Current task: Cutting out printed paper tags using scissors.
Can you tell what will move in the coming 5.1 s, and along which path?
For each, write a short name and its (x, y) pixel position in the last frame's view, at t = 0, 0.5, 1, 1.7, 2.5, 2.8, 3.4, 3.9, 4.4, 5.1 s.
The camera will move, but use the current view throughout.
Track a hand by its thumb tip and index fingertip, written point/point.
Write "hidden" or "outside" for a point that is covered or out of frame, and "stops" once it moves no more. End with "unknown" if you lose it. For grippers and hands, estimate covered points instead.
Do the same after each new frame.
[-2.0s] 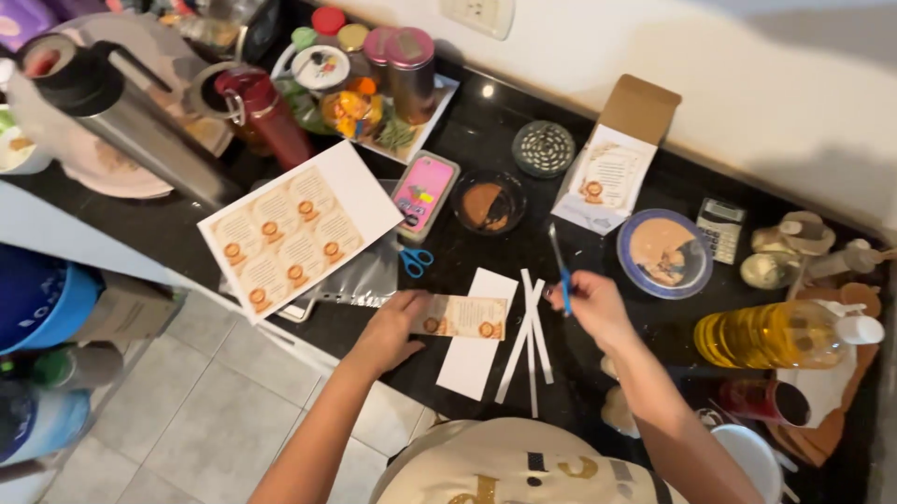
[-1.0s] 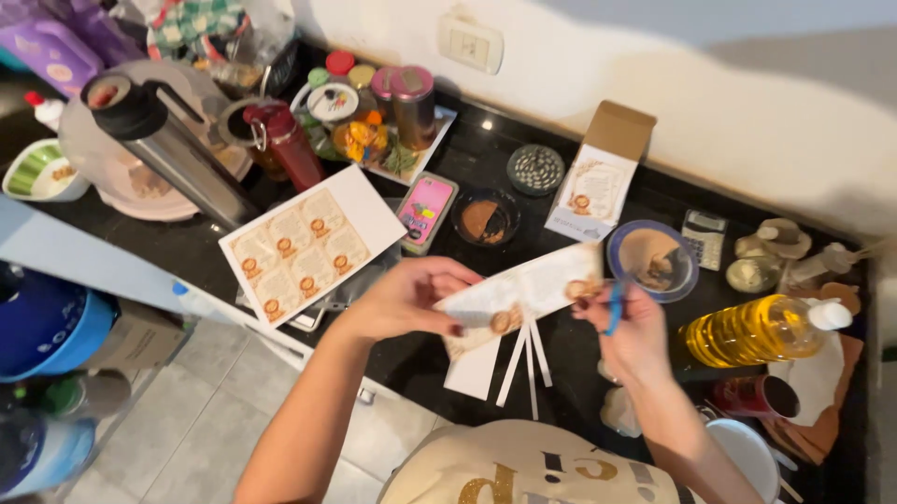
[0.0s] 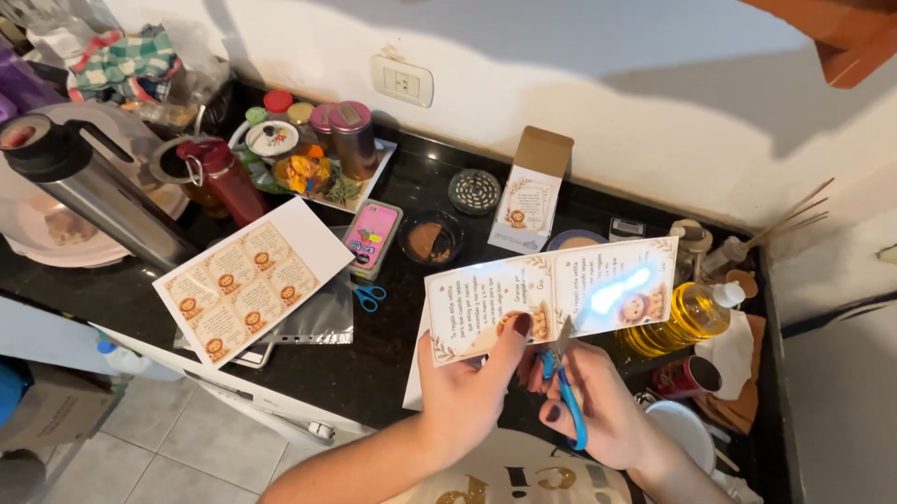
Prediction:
printed lion paper tag: (489, 308) (491, 313) (491, 317) (493, 317) (491, 318) (492, 318) (493, 318) (491, 318) (488, 319) (499, 326)
left hand: (517, 325)/(525, 317) (516, 331)/(525, 321) (519, 331)/(527, 325) (521, 329)/(529, 324) (522, 332)/(529, 324) (519, 332)/(525, 322) (521, 331)/(527, 321) (520, 332)/(523, 317) (518, 331)/(519, 313) (526, 341)/(533, 329)
right hand: (543, 407)/(540, 384) (548, 420)/(540, 377) (548, 417)/(544, 383) (548, 416)/(538, 376) (541, 411)/(543, 395) (545, 411)/(553, 400) stops

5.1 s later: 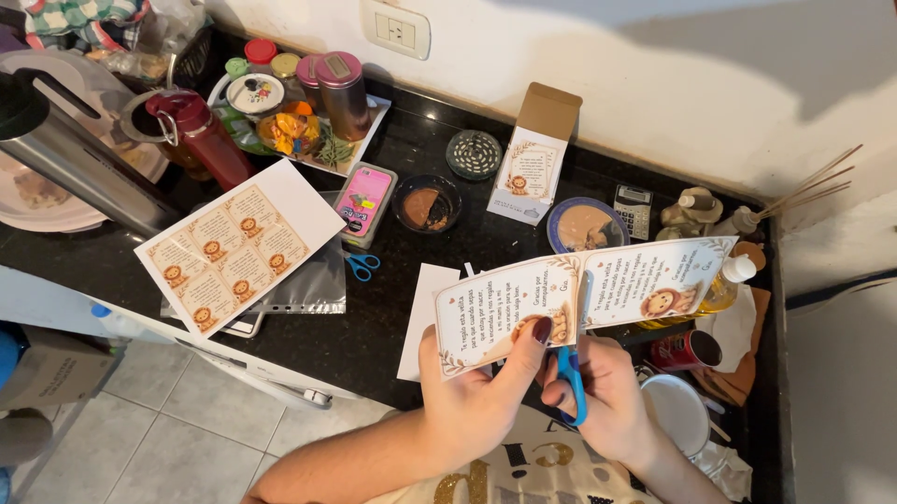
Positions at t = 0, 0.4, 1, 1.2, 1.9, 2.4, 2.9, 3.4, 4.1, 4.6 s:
blue-handled scissors: (572, 364) (572, 364) (576, 370) (575, 370) (570, 367) (488, 322) (512, 299) (628, 319) (605, 384) (609, 386)
printed lion paper tag: (507, 315) (507, 315) (516, 323) (516, 323) (508, 318) (427, 304) (443, 339) (540, 301) (563, 281) (564, 285)
printed lion paper tag: (655, 281) (652, 281) (659, 292) (658, 290) (655, 304) (514, 273) (436, 311) stops
left hand: (537, 332)/(545, 319) (536, 331)/(543, 319) (544, 342)/(552, 326) (546, 343)/(553, 329) (537, 340)/(541, 326) (451, 323)/(453, 313) (439, 357)/(444, 342) (527, 390)/(542, 347) (582, 329)/(595, 326) (586, 330)/(601, 334)
right hand: (546, 394)/(555, 390) (539, 392)/(556, 390) (557, 395)/(549, 375) (553, 388)/(546, 367) (539, 376)/(539, 364) (506, 338)/(504, 370) (500, 319)/(493, 329) (585, 332)/(585, 327) (594, 432)/(577, 374) (599, 435)/(577, 385)

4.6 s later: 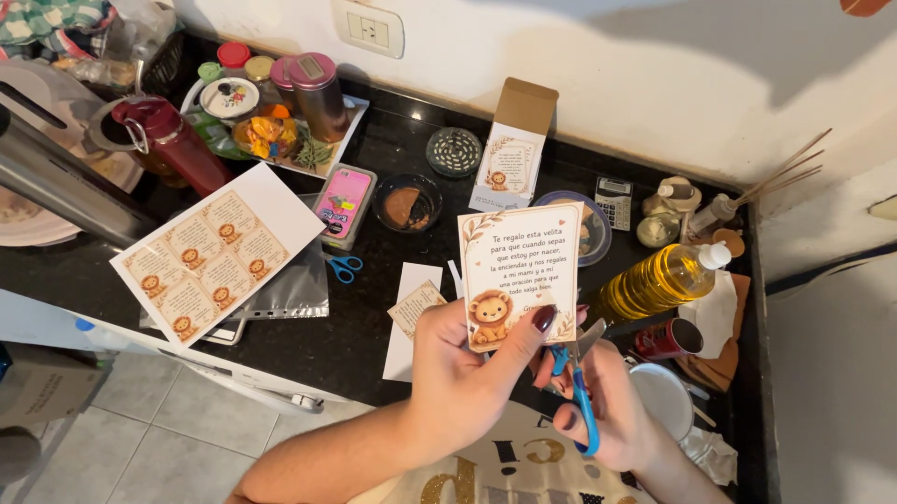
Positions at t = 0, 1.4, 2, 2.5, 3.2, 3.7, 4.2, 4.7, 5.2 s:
right hand: (565, 424)/(547, 376) (567, 426)/(550, 381) (563, 423)/(554, 388) (567, 424)/(551, 382) (550, 407)/(555, 392) (543, 412)/(559, 399) (542, 406)/(557, 393) (555, 402)/(554, 388) (557, 406)/(552, 388)

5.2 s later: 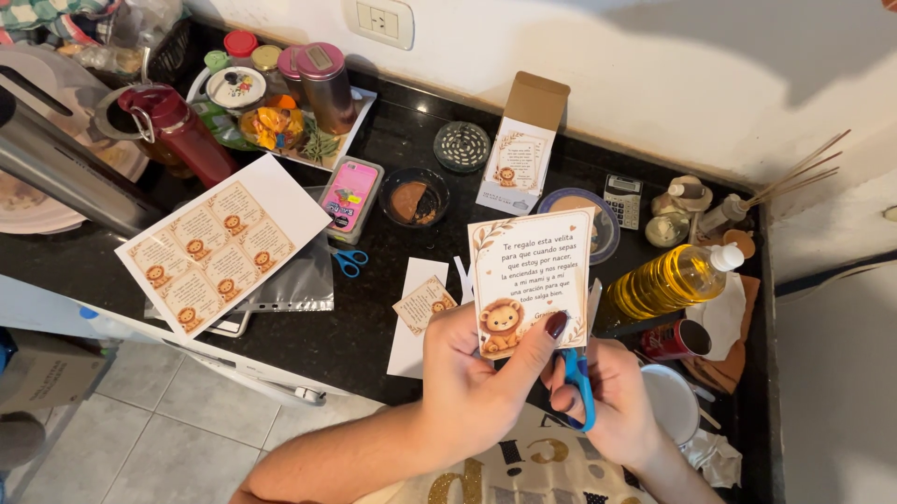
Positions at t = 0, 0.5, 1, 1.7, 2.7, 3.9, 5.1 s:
blue-handled scissors: (579, 367) (576, 367) (582, 380) (587, 385) (587, 394) stops
printed lion paper tag: (531, 281) (529, 281) (521, 307) (527, 325) (524, 322) (525, 331) (527, 332)
left hand: (553, 326)/(563, 331) (554, 326)/(562, 329) (548, 335)/(549, 297) (555, 325)/(568, 323) (553, 316)/(573, 297) (547, 327)/(562, 319) (547, 330)/(564, 315)
right hand: (564, 403)/(558, 385) (551, 398)/(563, 387) (552, 413)/(570, 401) (557, 406)/(560, 389) (563, 415)/(555, 371) (558, 406)/(554, 380) (559, 404)/(552, 371)

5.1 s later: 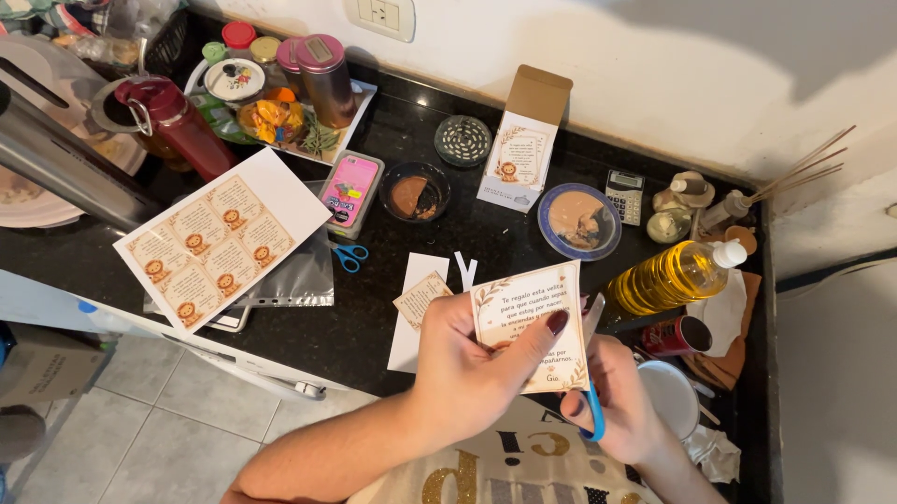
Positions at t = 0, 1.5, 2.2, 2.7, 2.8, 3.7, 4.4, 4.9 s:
blue-handled scissors: (593, 386) (588, 381) (587, 378) (587, 374) (589, 364) hidden (517, 316) (468, 293)
printed lion paper tag: (531, 326) (528, 325) (524, 325) (528, 324) (524, 321) (491, 294) (459, 344) (463, 343)
left hand: (551, 325)/(569, 310) (549, 323)/(562, 314) (547, 323)/(563, 311) (551, 321)/(565, 308) (544, 319)/(559, 303) (500, 296)/(510, 283) (444, 358)/(444, 333) (450, 371)/(455, 337)
right hand: (562, 399)/(554, 366) (564, 400)/(547, 378) (566, 404)/(551, 374) (567, 399)/(545, 350) (573, 400)/(560, 346) (530, 295)/(536, 277) (507, 330)/(498, 323) (465, 313)/(482, 311)

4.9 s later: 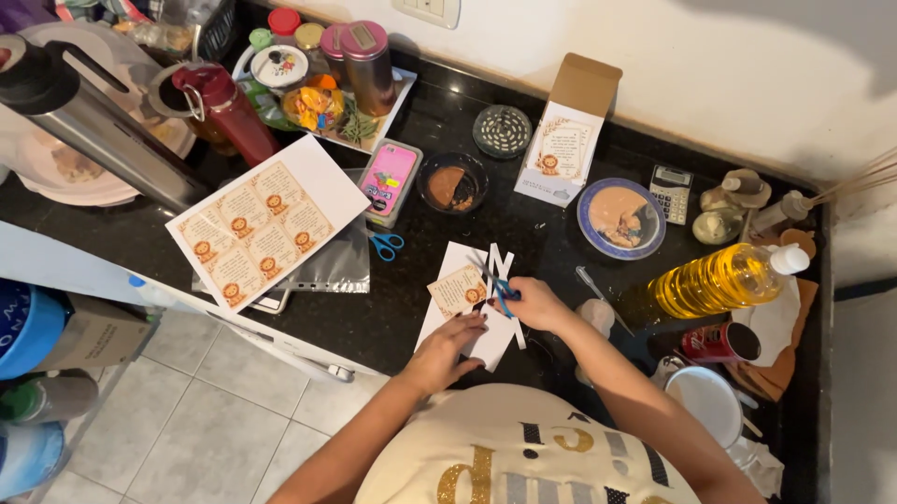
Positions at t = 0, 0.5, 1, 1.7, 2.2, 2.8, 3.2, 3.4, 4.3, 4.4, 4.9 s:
blue-handled scissors: (498, 286) (546, 260) (687, 325) (641, 334) (660, 319) (647, 323) (606, 307) (598, 268) (566, 280) (518, 326) (498, 275)
printed lion paper tag: (491, 336) (516, 305) (541, 290) (566, 311) (564, 302) (568, 299) (548, 284) (556, 240) (564, 152) stops
left hand: (477, 363)/(484, 330) (479, 334)/(466, 308) (494, 214)/(579, 214) (519, 236)/(621, 239) (478, 219)/(613, 227) (483, 221)/(613, 228) (479, 234)/(566, 230) (434, 249)/(470, 235) (467, 324)/(464, 293) (509, 357)/(502, 298) (480, 351)/(468, 311)
right hand: (494, 305)/(511, 304) (539, 290)/(546, 274) (639, 334)/(659, 325) (600, 345)/(590, 336) (626, 335)/(604, 331) (609, 338)/(599, 329) (580, 321)/(573, 313) (579, 277)/(576, 271) (549, 292)/(546, 293) (518, 335)/(516, 331) (498, 294)/(492, 292)

